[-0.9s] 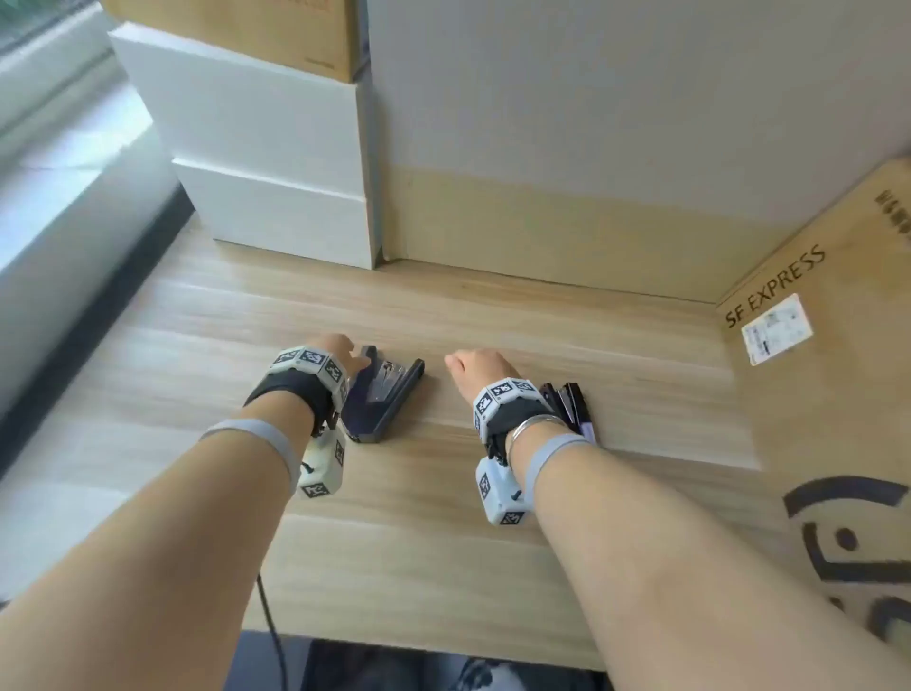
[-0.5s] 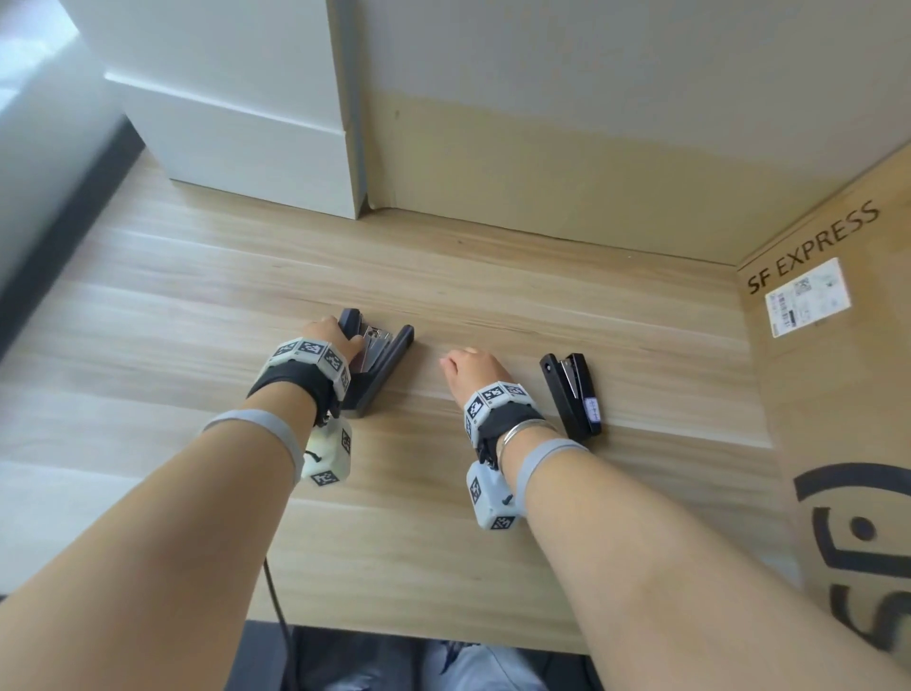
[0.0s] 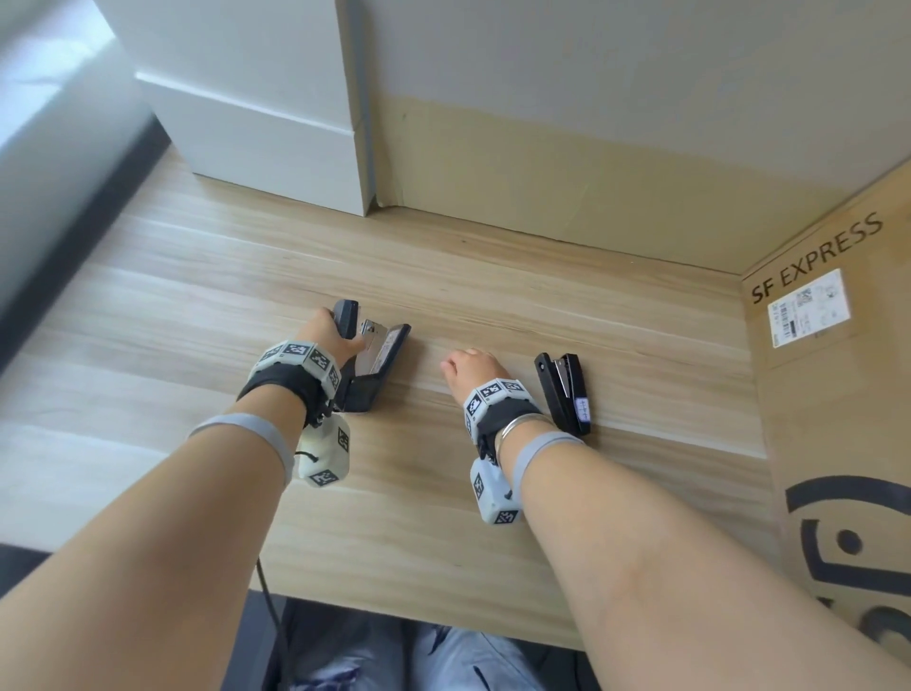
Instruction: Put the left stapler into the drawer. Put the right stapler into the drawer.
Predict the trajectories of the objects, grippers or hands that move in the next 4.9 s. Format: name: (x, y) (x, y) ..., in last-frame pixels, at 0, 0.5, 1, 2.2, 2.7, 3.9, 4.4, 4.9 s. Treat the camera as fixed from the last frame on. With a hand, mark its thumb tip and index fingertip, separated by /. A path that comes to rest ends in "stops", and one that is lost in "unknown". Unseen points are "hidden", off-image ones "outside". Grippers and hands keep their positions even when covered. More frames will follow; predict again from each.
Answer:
large dark gray stapler: (367, 358) (292, 398) outside (125, 618) (104, 626) hidden hidden hidden
slim black stapler: (564, 392) (564, 392) (564, 392) (564, 392) (564, 392) (551, 373) (512, 380) (280, 469)
left hand: (365, 336)/(336, 332) (298, 379)/(263, 365) outside (117, 649)/(91, 639) (108, 645)/(71, 627) (368, 388)/(366, 374) (344, 398)/(345, 388) (166, 501)/(180, 484)
right hand: (450, 358)/(451, 364) (394, 383)/(397, 386) (233, 475)/(235, 459) (200, 494)/(191, 447) (196, 498)/(189, 449) (556, 391)/(569, 355) (507, 415)/(538, 379) (263, 510)/(310, 439)

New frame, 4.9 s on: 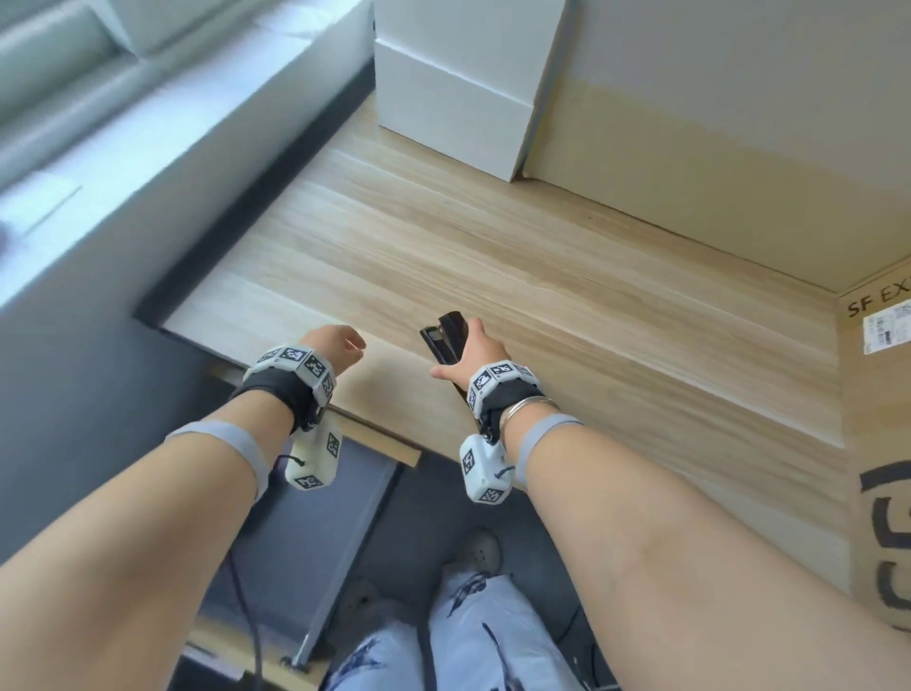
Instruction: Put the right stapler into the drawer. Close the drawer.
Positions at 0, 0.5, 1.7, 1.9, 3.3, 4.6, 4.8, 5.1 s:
slim black stapler: (447, 343) (277, 452) (296, 506) (289, 509) (292, 502) hidden hidden hidden
gray drawer with wooden front: (296, 549) (296, 549) (296, 549) (296, 549) (282, 523) (321, 434) (323, 431) (319, 424)
left hand: (358, 349)/(362, 344) (216, 461)/(228, 456) (217, 512)/(230, 508) (211, 519)/(224, 514) (183, 640)/(185, 643) (319, 408)/(303, 430) (324, 414)/(310, 431) (321, 415)/(312, 421)
right hand: (430, 371)/(465, 331) (278, 451)/(299, 441) (289, 500)/(318, 498) (298, 488)/(324, 485) (389, 369)/(381, 340) (383, 373)/(377, 343) stops

